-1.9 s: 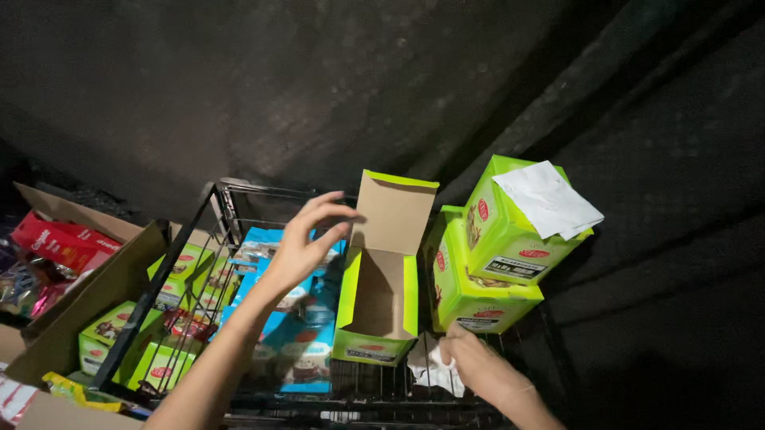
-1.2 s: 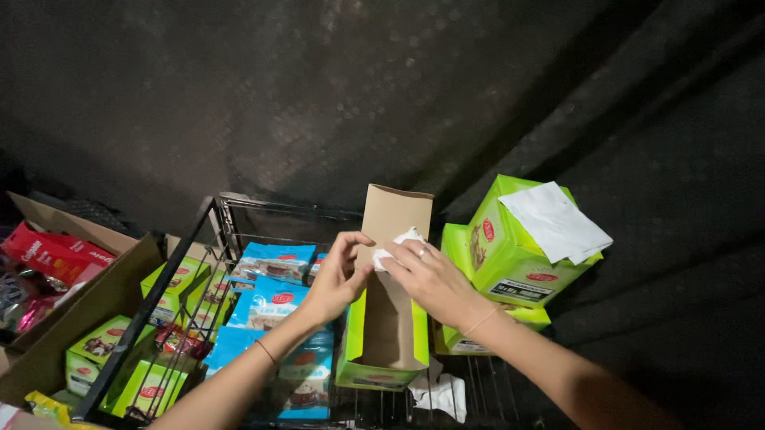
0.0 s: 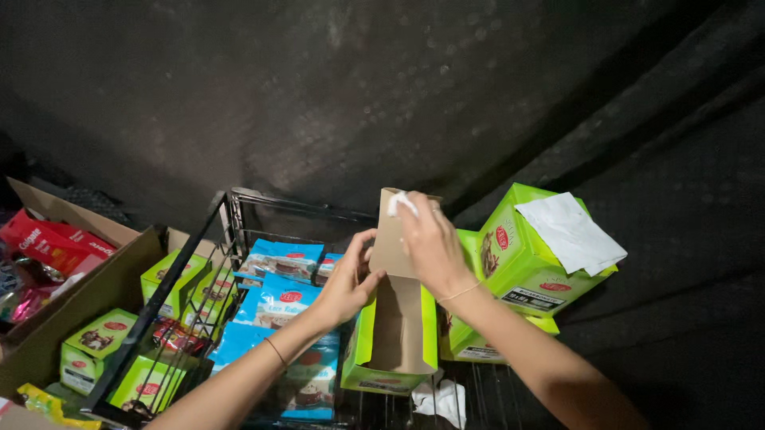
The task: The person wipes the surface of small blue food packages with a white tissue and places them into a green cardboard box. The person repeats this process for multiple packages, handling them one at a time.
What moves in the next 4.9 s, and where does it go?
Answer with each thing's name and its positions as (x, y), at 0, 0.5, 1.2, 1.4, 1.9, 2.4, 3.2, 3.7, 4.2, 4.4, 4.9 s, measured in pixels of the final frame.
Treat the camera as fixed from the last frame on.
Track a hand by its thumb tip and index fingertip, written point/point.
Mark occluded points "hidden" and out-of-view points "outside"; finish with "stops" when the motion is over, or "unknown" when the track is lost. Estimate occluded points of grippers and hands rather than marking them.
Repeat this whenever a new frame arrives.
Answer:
crumpled white tissue: (400, 204) (424, 235) (407, 344) (407, 363) hidden hidden (392, 365) (407, 367) (422, 297) (383, 290) (368, 362)
left hand: (387, 279)/(388, 237) (387, 279)/(388, 237) (381, 278)/(387, 247) (383, 277)/(390, 248) (380, 276)/(388, 250) (382, 275)/(389, 248) (380, 279)/(387, 254) (380, 279)/(389, 257) (389, 274)/(398, 260) (377, 267)/(394, 269) (375, 266)/(372, 283)
right hand: (406, 237)/(400, 214) (436, 259)/(426, 254) (404, 334)/(390, 329) (401, 340)/(399, 333) (404, 357)/(405, 349) (396, 371)/(400, 360) (365, 372)/(347, 347) (393, 376)/(373, 357) (431, 286)/(401, 282) (389, 300)/(373, 286) (374, 375)/(360, 371)

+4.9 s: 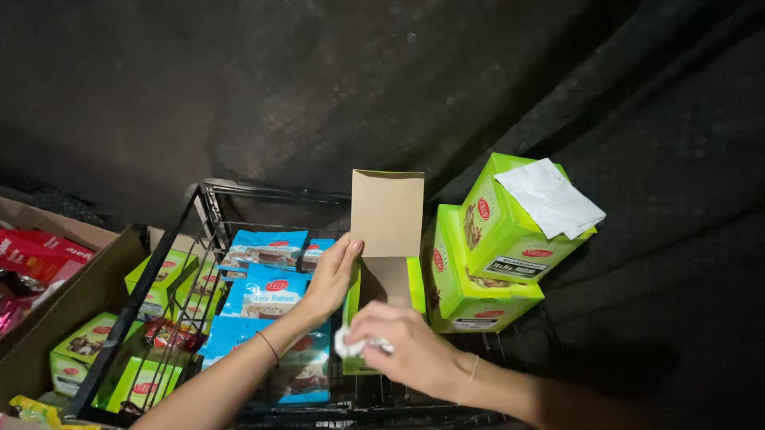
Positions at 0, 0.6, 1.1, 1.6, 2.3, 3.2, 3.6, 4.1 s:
crumpled white tissue: (355, 343) (414, 310) (377, 302) (380, 269) (456, 332) (484, 350) stops
folded white tissue: (549, 197) (549, 197) (549, 197) (549, 197) (549, 197) (537, 194) (507, 191) (371, 257)
left hand: (358, 247)/(357, 265) (363, 251)/(366, 264) (361, 251)/(378, 247) (359, 252)/(375, 245) (364, 249)/(369, 229) (342, 231)/(346, 217) (294, 204)/(294, 192) (289, 246)/(254, 239)
right hand: (363, 354)/(349, 352) (429, 325)/(408, 320) (387, 304)/(388, 314) (392, 281)/(388, 287) (469, 345)/(465, 348) (546, 206)/(572, 172) (509, 218)/(516, 189) (387, 263)/(367, 239)

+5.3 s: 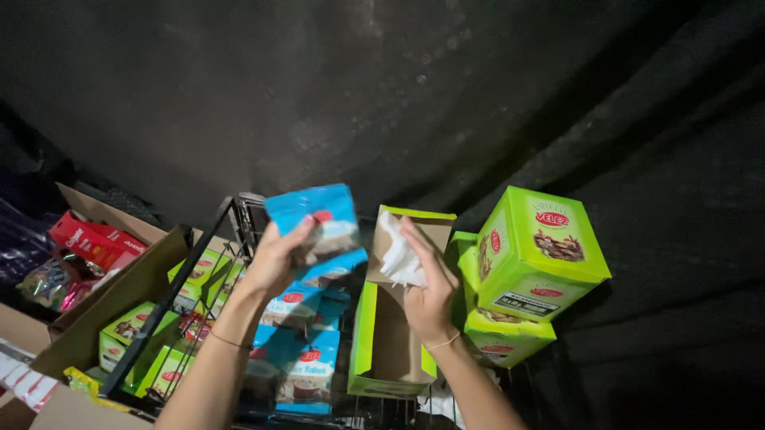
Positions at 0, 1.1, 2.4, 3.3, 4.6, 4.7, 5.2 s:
folded white tissue: (400, 252) (366, 265) (385, 248) (394, 288) (410, 281) (424, 280) (366, 301)
blue snack packet: (317, 231) (365, 245) (346, 241) (319, 224) (368, 241) (391, 231) (344, 234)
left hand: (314, 221)/(315, 227) (332, 231)/(392, 231) (316, 211)/(377, 228) (292, 201)/(351, 198) (347, 234)/(332, 205) (358, 241)/(346, 217) (340, 238)/(379, 259)
right hand: (421, 264)/(404, 236) (375, 283)/(345, 252) (393, 274)/(368, 241) (382, 300)/(391, 278) (396, 267)/(395, 253) (411, 267)/(431, 252) (357, 300)/(351, 274)

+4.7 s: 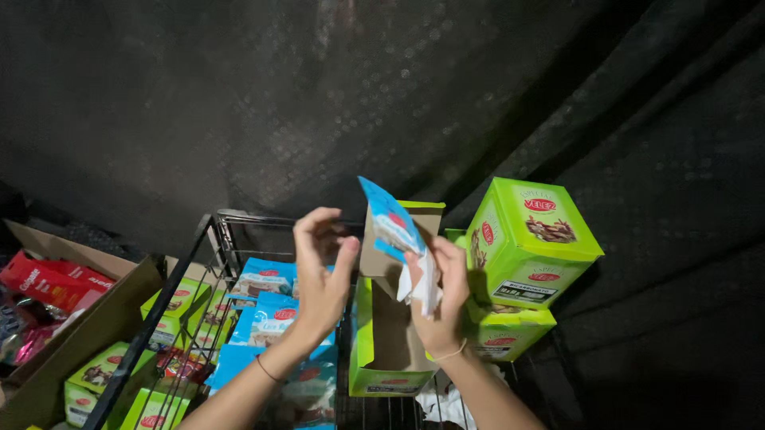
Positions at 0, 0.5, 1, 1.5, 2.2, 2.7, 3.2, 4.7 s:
folded white tissue: (420, 279) (363, 306) (361, 301) (360, 296) (356, 290) (387, 255) (365, 282) (431, 311)
blue snack packet: (392, 222) (343, 232) (343, 227) (342, 226) (361, 240) (363, 251) (345, 230) (402, 317)
left hand: (351, 244)/(336, 220) (330, 244)/(373, 262) (319, 224)/(378, 219) (319, 222)/(379, 212) (307, 236)/(367, 281) (359, 256)/(403, 244) (302, 251)/(369, 207) (371, 287)/(383, 275)
right hand: (408, 266)/(426, 249) (356, 306)/(347, 278) (364, 297)/(331, 297) (380, 291)/(329, 290) (379, 298)/(336, 276) (348, 328)/(382, 235) (379, 290)/(368, 258) (400, 303)/(404, 285)

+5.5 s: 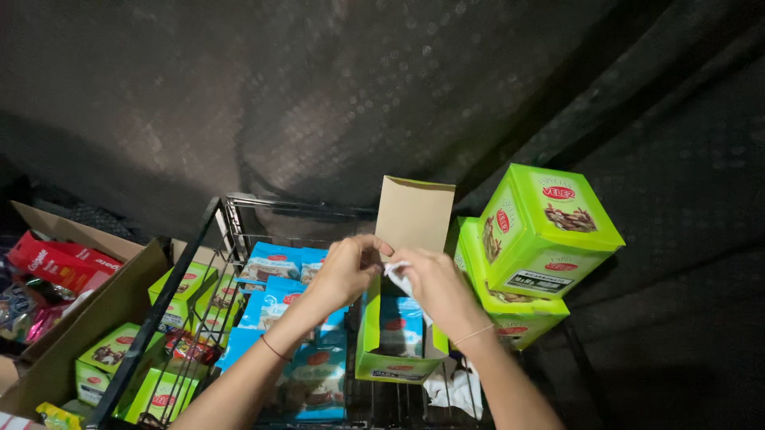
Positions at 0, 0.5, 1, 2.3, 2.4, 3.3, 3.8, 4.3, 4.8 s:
green cardboard box with flip lid: (399, 322) (404, 318) (408, 311) (408, 311) (408, 311) (412, 303) (406, 319) stops
crumpled white tissue: (476, 373) (476, 373) (476, 373) (484, 406) (482, 407) (474, 403) stops
folded white tissue: (400, 277) (519, 269) (529, 266) (437, 309) (441, 334) (491, 304) (402, 261) (396, 275) (403, 289)
blue snack packet: (313, 265) (313, 265) (313, 265) (313, 265) (313, 265) (313, 265) (313, 265) (313, 265) (344, 279)
left hand: (379, 276)/(391, 262) (379, 274)/(388, 261) (472, 400)/(471, 395) outside outside (412, 339)/(436, 327) (403, 267)/(408, 237) (343, 262)/(314, 240) (355, 290)/(317, 239)
right hand: (409, 282)/(390, 277) (525, 274)/(531, 265) (538, 263)/(541, 257) (446, 312)/(443, 308) (474, 340)/(438, 339) (534, 278)/(531, 271) (413, 251)/(410, 231) (398, 262)/(411, 215) (385, 292)/(385, 243)

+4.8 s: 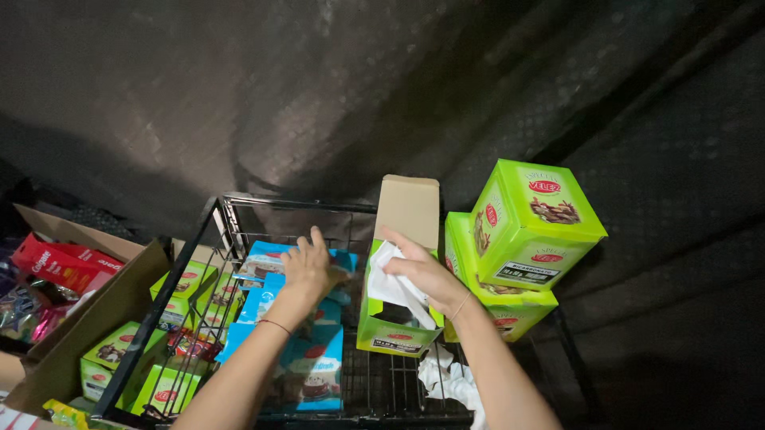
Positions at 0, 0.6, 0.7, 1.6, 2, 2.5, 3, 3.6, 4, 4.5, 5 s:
folded white tissue: (397, 282) (422, 282) (427, 281) (410, 240) (396, 246) (398, 268) (437, 233) (389, 239) (393, 231) (410, 218) (371, 251)
blue snack packet: (332, 268) (345, 249) (345, 288) (358, 291) (370, 272) (380, 259) (387, 233) (384, 231) (406, 231) (393, 237) (369, 208)
left hand: (352, 285)/(315, 236) (345, 215)/(348, 245) (368, 223)/(382, 233) (376, 241)/(371, 257) (336, 209)/(349, 234) (311, 212)/(339, 227) (380, 238)/(363, 226) (353, 236)/(367, 220) (360, 231)/(385, 219) (385, 242)/(394, 216) (336, 215)/(347, 184)
right hand: (380, 285)/(379, 238) (406, 264)/(392, 215) (417, 261)/(405, 207) (426, 235)/(431, 227) (412, 262)/(422, 267) (371, 284)/(391, 253) (430, 239)/(438, 233) (386, 271)/(361, 260) (386, 270)/(360, 244) (405, 253)/(388, 216) (384, 285)/(345, 273)

